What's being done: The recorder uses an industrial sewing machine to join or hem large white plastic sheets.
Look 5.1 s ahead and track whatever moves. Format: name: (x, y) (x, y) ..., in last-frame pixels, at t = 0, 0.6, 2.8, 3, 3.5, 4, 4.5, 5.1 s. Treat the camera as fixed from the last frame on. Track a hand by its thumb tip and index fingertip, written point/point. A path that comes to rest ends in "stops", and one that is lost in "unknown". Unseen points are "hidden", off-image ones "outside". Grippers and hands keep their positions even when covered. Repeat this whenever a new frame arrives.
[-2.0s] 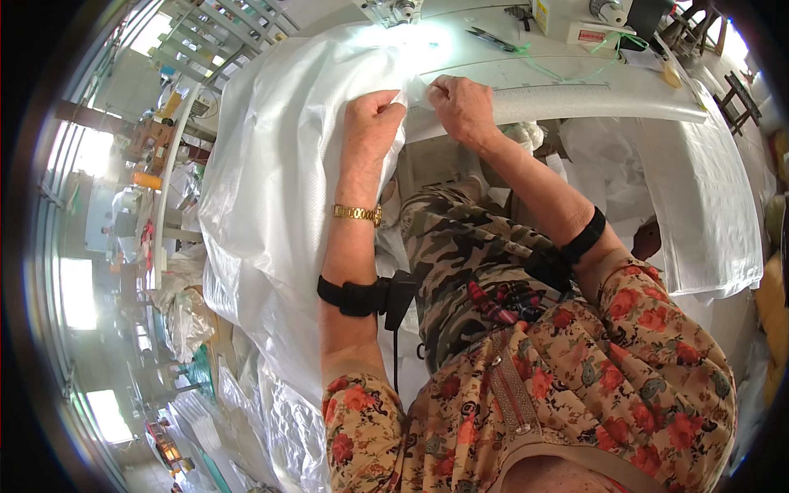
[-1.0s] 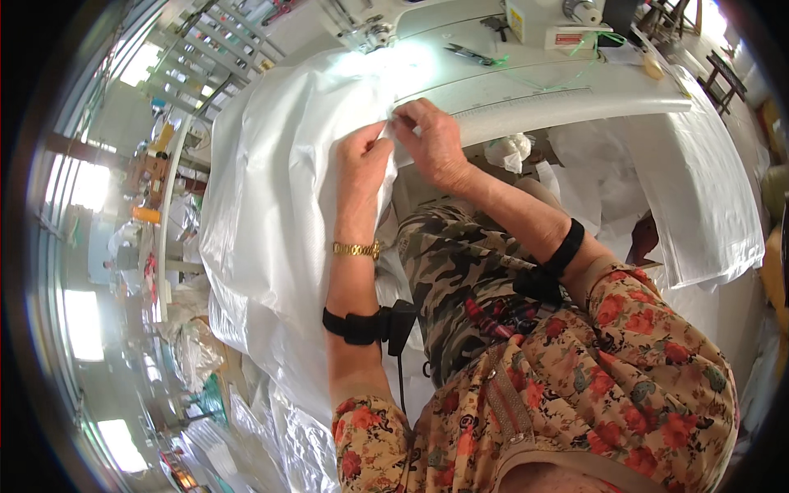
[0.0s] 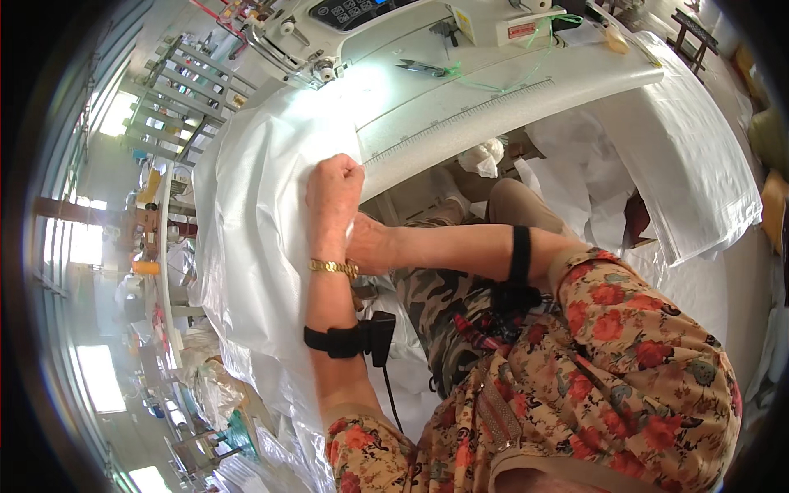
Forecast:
large white plastic sheet: (259, 234) (269, 262) (272, 234) (273, 231) (270, 222) (257, 232) (258, 224) (257, 231)
left hand: (359, 168)/(352, 175) (366, 175)/(368, 181) (373, 183)/(380, 193) (382, 180)/(385, 190) (371, 174)/(373, 185) (355, 146)/(355, 152) (347, 166)/(345, 169) (353, 160)/(349, 155)
right hand: (344, 261)/(333, 250) (373, 152)/(357, 155) (346, 129)/(343, 116) (355, 136)/(359, 116) (356, 143)/(362, 119) (354, 135)/(356, 125) (368, 149)/(361, 137) (375, 148)/(371, 140)

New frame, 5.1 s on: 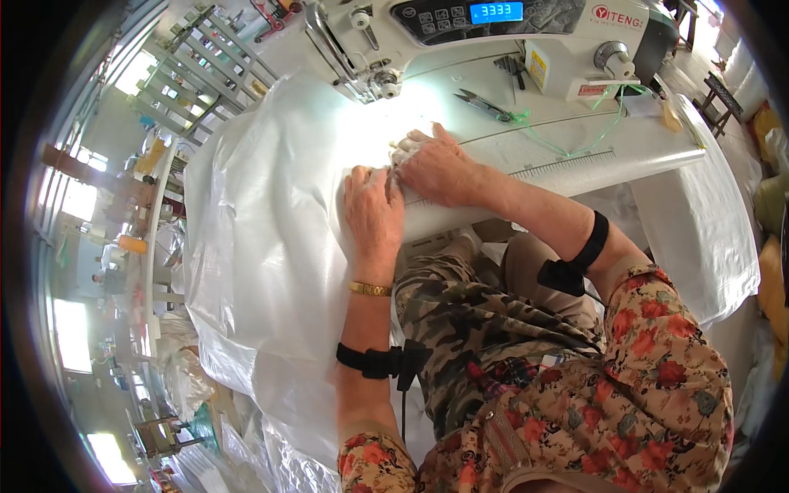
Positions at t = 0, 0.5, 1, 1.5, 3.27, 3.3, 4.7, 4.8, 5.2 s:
large white plastic sheet: (271, 240) (273, 240) (267, 242) (310, 256) (304, 312) (300, 314) (162, 338) (138, 328) (174, 344)
left hand: (390, 183)/(385, 177) (404, 176)/(402, 172) (394, 165)/(395, 171) (234, 209)/(218, 212) (267, 378)/(261, 372) (255, 378)/(246, 370) (340, 440)/(332, 431) (326, 444)/(320, 436) (290, 433)/(285, 428)
right hand: (413, 174)/(409, 164) (423, 169)/(417, 159) (410, 164)/(414, 155) (422, 162)/(418, 139) (429, 277)/(422, 262) (431, 300)/(425, 284) (311, 336)/(320, 319) (286, 306)/(297, 302) (342, 347)/(331, 343)

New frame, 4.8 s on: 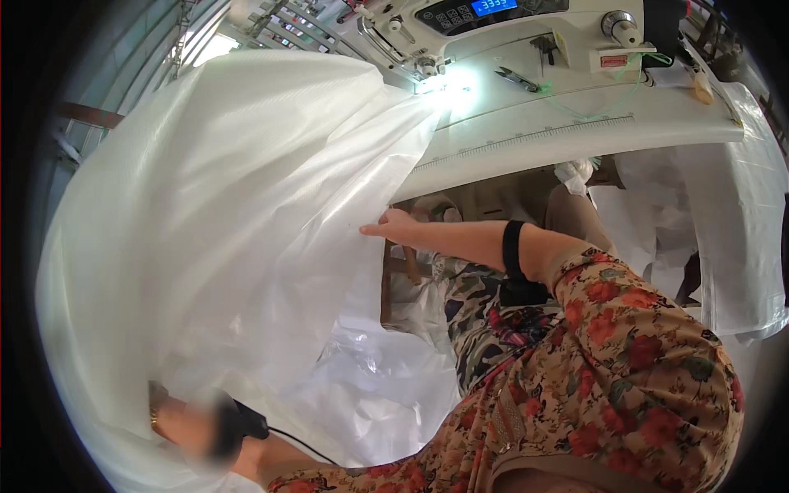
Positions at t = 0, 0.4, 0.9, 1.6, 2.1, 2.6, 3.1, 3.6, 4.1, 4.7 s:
large white plastic sheet: (228, 240) (259, 253) (381, 264) (407, 264) (397, 250) (397, 249) (410, 250) (412, 245) (406, 250) (411, 240)
left hand: (370, 370)/(367, 364) (340, 356)/(338, 352) (377, 317)/(380, 322) (455, 288)/(440, 280) (342, 302)/(330, 287) (381, 305)/(388, 300) (420, 265)/(415, 264) (417, 242)/(412, 249) (438, 260)/(436, 250) (436, 255)/(440, 261)
right hand: (363, 232)/(373, 234) (399, 257)/(392, 258) (468, 274)/(475, 287) (512, 239)/(531, 239) (426, 257)/(417, 269) (428, 260)/(428, 268) (447, 304)/(440, 289) (452, 267)/(445, 252) (462, 285)/(462, 285) (444, 301)/(455, 288)

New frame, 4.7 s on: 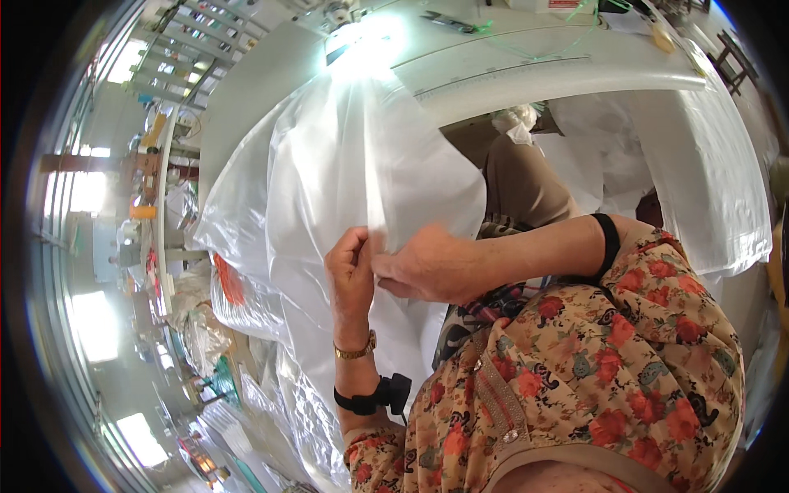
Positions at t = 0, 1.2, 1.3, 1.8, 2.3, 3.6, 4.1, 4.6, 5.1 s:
large white plastic sheet: (339, 222) (327, 212) (327, 211) (311, 216) (305, 227) (312, 234) (307, 226) (297, 215) (298, 207)
left hand: (372, 234)/(378, 240) (409, 224)/(406, 228) (404, 221)/(402, 230) (375, 230)/(365, 245) (382, 244)/(373, 252) (341, 77)/(335, 73) (332, 79)/(339, 76) (311, 78)/(316, 75) (353, 84)/(346, 92)
right hand: (391, 287)/(402, 270) (429, 276)/(443, 267) (426, 278)/(437, 266) (426, 206)/(412, 197) (373, 156)/(347, 154) (411, 152)/(390, 152) (413, 157)/(397, 154) (394, 173)/(377, 164) (394, 170)/(387, 159)

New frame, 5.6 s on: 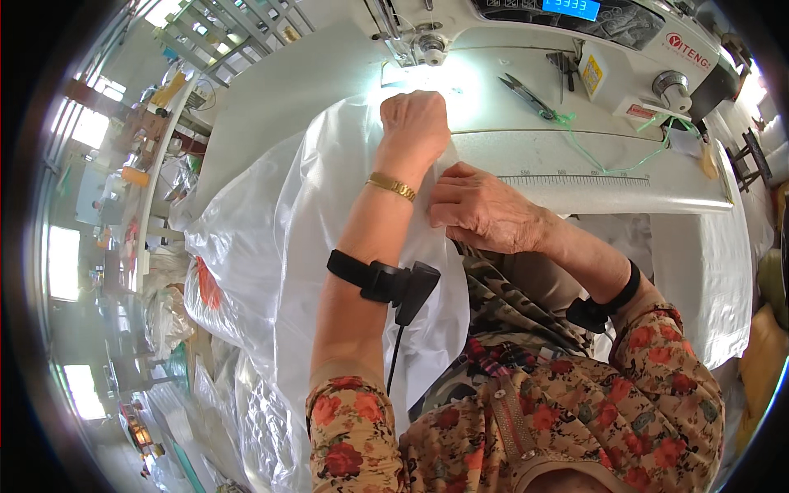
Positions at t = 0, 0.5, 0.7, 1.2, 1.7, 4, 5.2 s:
large white plastic sheet: (330, 253) (315, 259) (320, 247) (318, 252) (318, 256) (325, 268) (321, 265)
left hand: (434, 116)/(422, 125) (408, 126)/(403, 136) (419, 122)/(417, 123) (423, 126)/(422, 128) (424, 133)/(418, 116) (427, 131)/(425, 130) (426, 118)/(417, 110)
right hand: (447, 233)/(450, 222) (431, 255)/(428, 241) (442, 120)/(434, 100) (427, 98)/(429, 96) (429, 98)/(431, 95) (445, 112)/(445, 109) (438, 109)/(442, 105)

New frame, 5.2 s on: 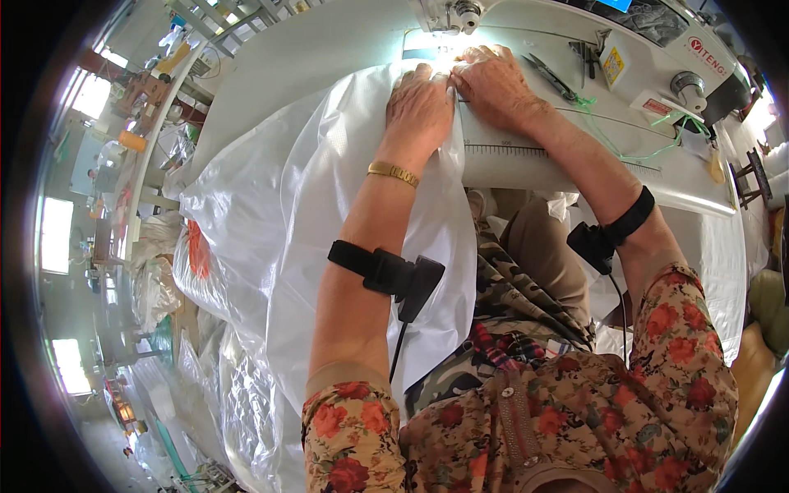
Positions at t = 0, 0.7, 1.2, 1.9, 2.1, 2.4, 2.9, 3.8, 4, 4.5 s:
large white plastic sheet: (323, 228) (321, 228) (324, 229) (324, 229) (325, 229) (326, 224) (333, 256) stops
left hand: (449, 86)/(438, 79) (446, 83)/(437, 77) (447, 84)/(437, 85) (454, 79)/(438, 81) (448, 78)/(433, 80) (448, 77)/(434, 79) (422, 102)/(431, 95) (435, 266)/(465, 256) (446, 264)/(473, 258) (449, 261)/(484, 255)
right hand: (460, 79)/(464, 77) (460, 81)/(465, 82) (466, 83)/(469, 84) (462, 80)/(465, 76) (462, 81)/(463, 75) (461, 79)/(463, 72) (471, 164)/(461, 120) (492, 265)/(459, 267) (492, 272)/(462, 268) (490, 284)/(467, 267)

